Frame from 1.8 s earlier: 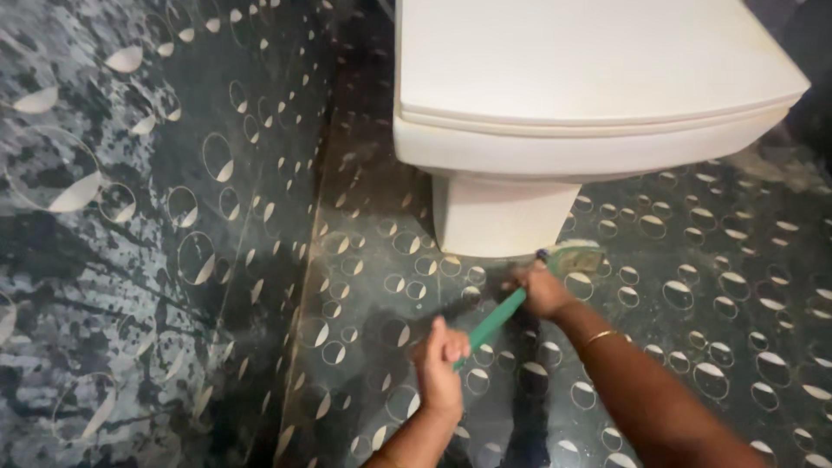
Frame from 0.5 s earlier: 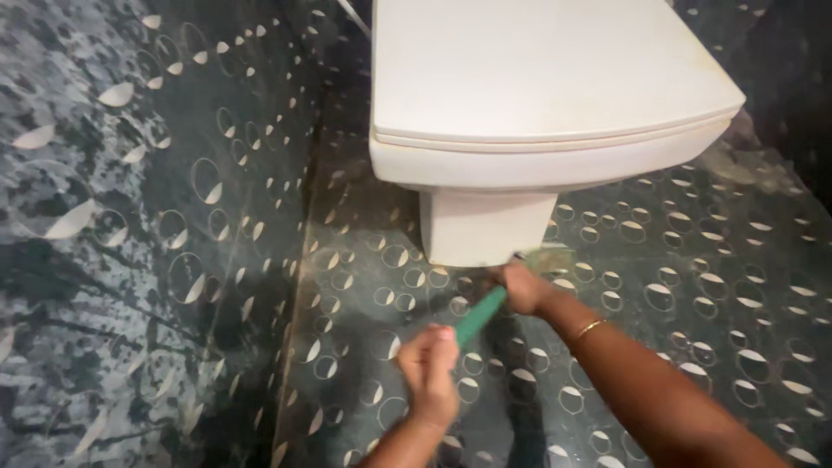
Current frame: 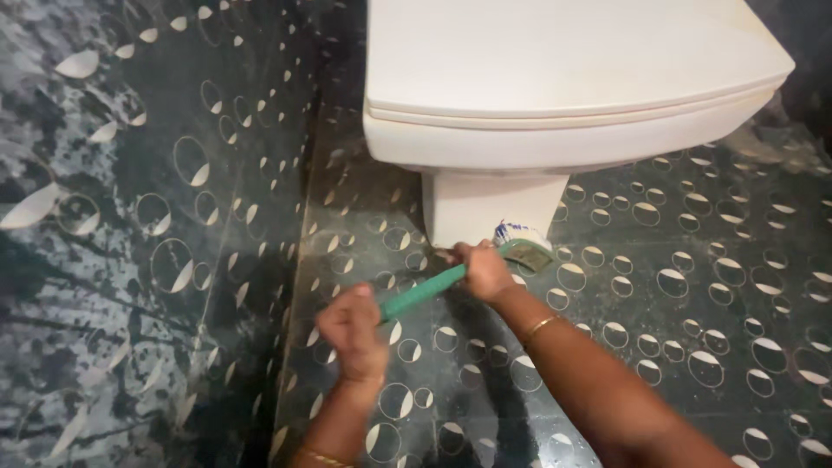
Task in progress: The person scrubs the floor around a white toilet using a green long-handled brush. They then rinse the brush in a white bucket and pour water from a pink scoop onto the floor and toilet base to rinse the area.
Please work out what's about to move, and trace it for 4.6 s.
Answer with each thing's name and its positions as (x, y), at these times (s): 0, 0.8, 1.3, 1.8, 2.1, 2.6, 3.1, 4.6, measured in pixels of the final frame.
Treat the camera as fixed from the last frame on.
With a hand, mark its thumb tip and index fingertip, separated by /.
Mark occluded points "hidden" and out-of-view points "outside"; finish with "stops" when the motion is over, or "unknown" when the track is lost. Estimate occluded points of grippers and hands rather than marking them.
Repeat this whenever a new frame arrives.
green long-handled brush: (445, 279) (355, 262) (511, 304) (382, 264) (423, 287) (495, 305) hidden (607, 322)
left hand: (365, 285)/(375, 308) (266, 437)/(263, 443) (467, 339)/(439, 358) (352, 315)/(344, 339) (374, 281)/(361, 304) (516, 327)/(483, 353) (503, 272)/(462, 317) (590, 323)/(577, 349)
right hand: (449, 275)/(450, 259) (358, 225)/(373, 228) (514, 289)/(512, 280) (386, 243)/(395, 243) (428, 296)/(426, 278) (466, 281)/(482, 287) (402, 358)/(409, 337) (561, 325)/(577, 327)

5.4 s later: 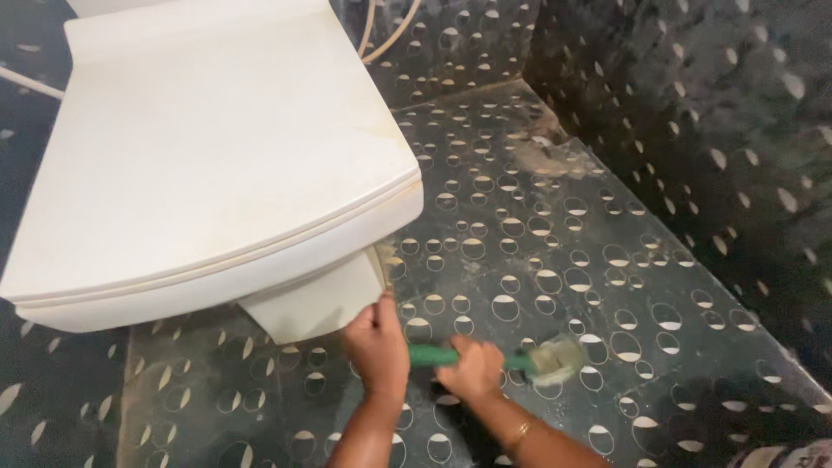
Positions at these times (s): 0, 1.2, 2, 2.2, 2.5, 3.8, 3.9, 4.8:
green long-handled brush: (468, 358) (738, 84) outside hidden outside hidden hidden hidden
right hand: (442, 359)/(449, 343) (666, 123)/(663, 91) unknown

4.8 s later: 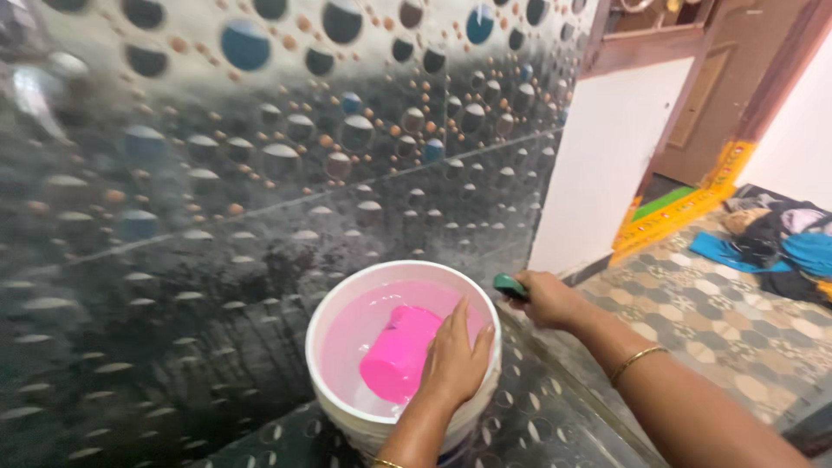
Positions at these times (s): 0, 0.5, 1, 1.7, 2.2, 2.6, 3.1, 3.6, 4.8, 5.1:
green long-handled brush: (510, 289) (513, 446) stops
pink plastic scoop: (400, 355) (420, 355) (410, 353) (447, 283) (713, 364) (699, 345) (630, 352) (643, 316) (692, 281) (733, 245)
white plastic bucket: (403, 364) (403, 364) (403, 364) (403, 364) (403, 364) (403, 364) (403, 364) (403, 364) (403, 364) (397, 401)
left hand: (491, 326)/(465, 294) (443, 369)/(431, 352) (431, 378)/(380, 355) (463, 323)/(400, 292) (606, 400)/(598, 363) (543, 362)/(546, 318) (488, 374)/(468, 322) (487, 380)/(468, 321) (523, 338)/(512, 294) (509, 413)/(460, 404)
right hand: (514, 306)/(507, 296) (550, 365)/(541, 361) (432, 353)/(441, 296) (472, 311)/(468, 298) (682, 367)/(662, 354) (653, 345)/(632, 329) (584, 341)/(586, 332) (583, 323)/(577, 312) (586, 341)/(587, 341) (531, 299)/(527, 287)

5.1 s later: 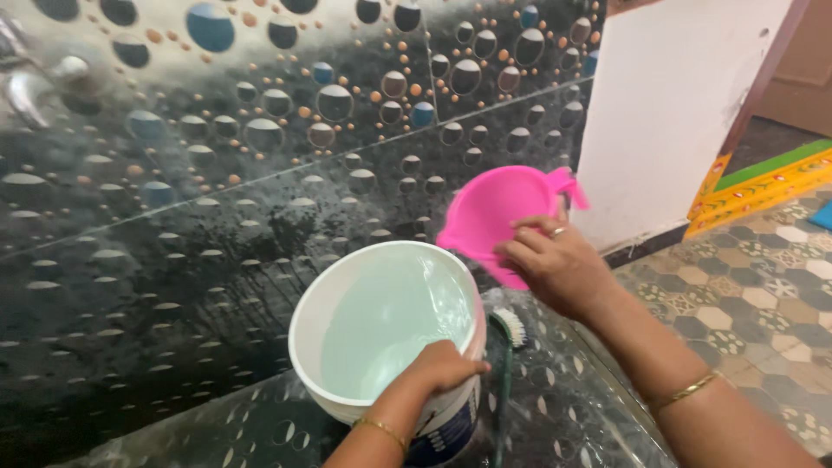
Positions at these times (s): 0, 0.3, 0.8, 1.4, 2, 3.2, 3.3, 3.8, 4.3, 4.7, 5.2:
green long-handled brush: (503, 396) (503, 396) (503, 396) (503, 396) (502, 366) (565, 362) (589, 333) (574, 329) (552, 343) (521, 290) (438, 266)
pink plastic scoop: (504, 224) (382, 300) stops
white plastic bucket: (389, 348) (389, 357) (381, 358) (404, 338) (362, 356) (383, 337) (383, 337) (383, 337) (383, 337) (383, 337) (375, 342)
left hand: (490, 368)/(452, 356) (452, 398)/(412, 391) (424, 400)/(393, 407) (402, 389)/(371, 371) (410, 386)/(368, 401) (554, 380)/(549, 344) (545, 387)/(540, 356) (502, 325)/(493, 299) (503, 328)/(498, 302) (496, 319)/(491, 271) (460, 347)/(439, 320)
right hand: (500, 261)/(498, 249) (437, 289)/(432, 257) (465, 299)/(458, 273) (477, 321)/(487, 284) (463, 332)/(463, 330) (573, 366)/(567, 353) (595, 345)/(588, 330) (576, 343)/(585, 343) (553, 341)/(558, 343) (524, 292)/(517, 281) (439, 258)/(443, 248)

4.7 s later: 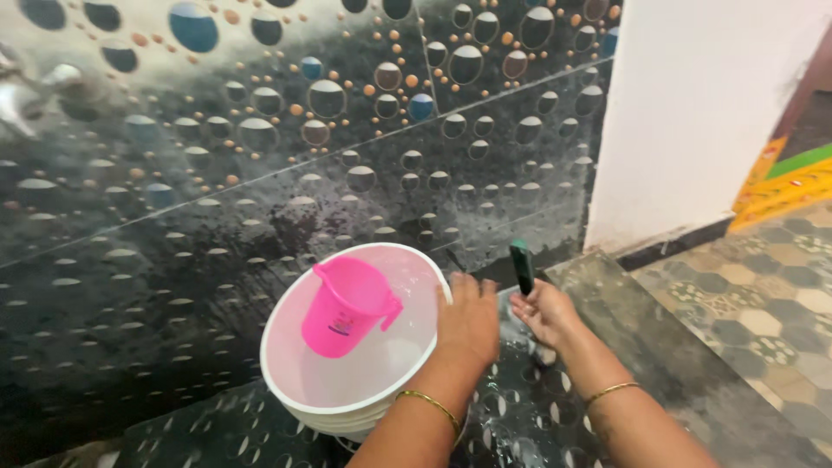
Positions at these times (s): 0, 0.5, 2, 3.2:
green long-handled brush: (528, 289) (440, 267) (344, 354) (344, 354)
pink plastic scoop: (347, 307) (347, 307) (347, 307) (466, 311)
white plastic bucket: (358, 344) (360, 351) (499, 311) (401, 397)
left hand: (487, 327)/(483, 276) (451, 355)/(431, 326) (539, 387)/(511, 369) (495, 343)/(461, 298)
right hand: (529, 292)/(523, 280) (434, 261)/(442, 248) (594, 319)/(599, 286) (488, 298)/(476, 281)

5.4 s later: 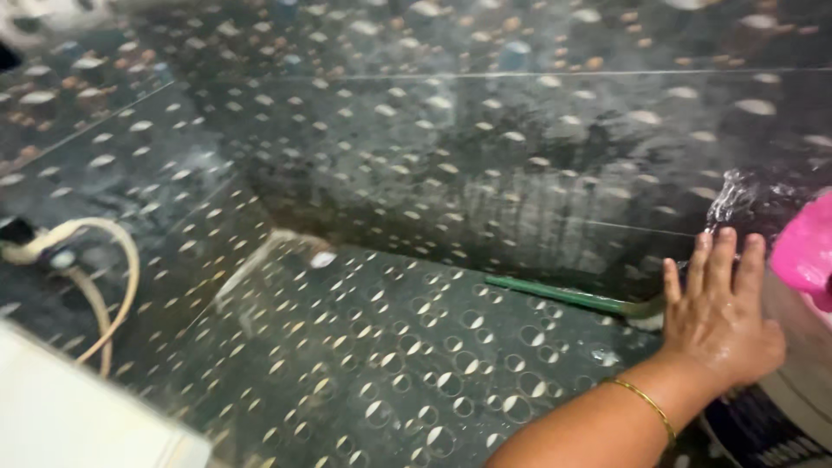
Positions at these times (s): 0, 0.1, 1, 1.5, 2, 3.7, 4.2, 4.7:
pink plastic scoop: hidden (759, 258) (419, 200) (496, 310) (437, 217) outside (740, 298) (221, 251)
left hand: (776, 326)/(749, 237) (746, 339)/(713, 244) (409, 215)/(417, 215) (484, 250)/(480, 259) (428, 169)/(430, 153) outside (658, 320)/(625, 284) (219, 270)/(215, 245)

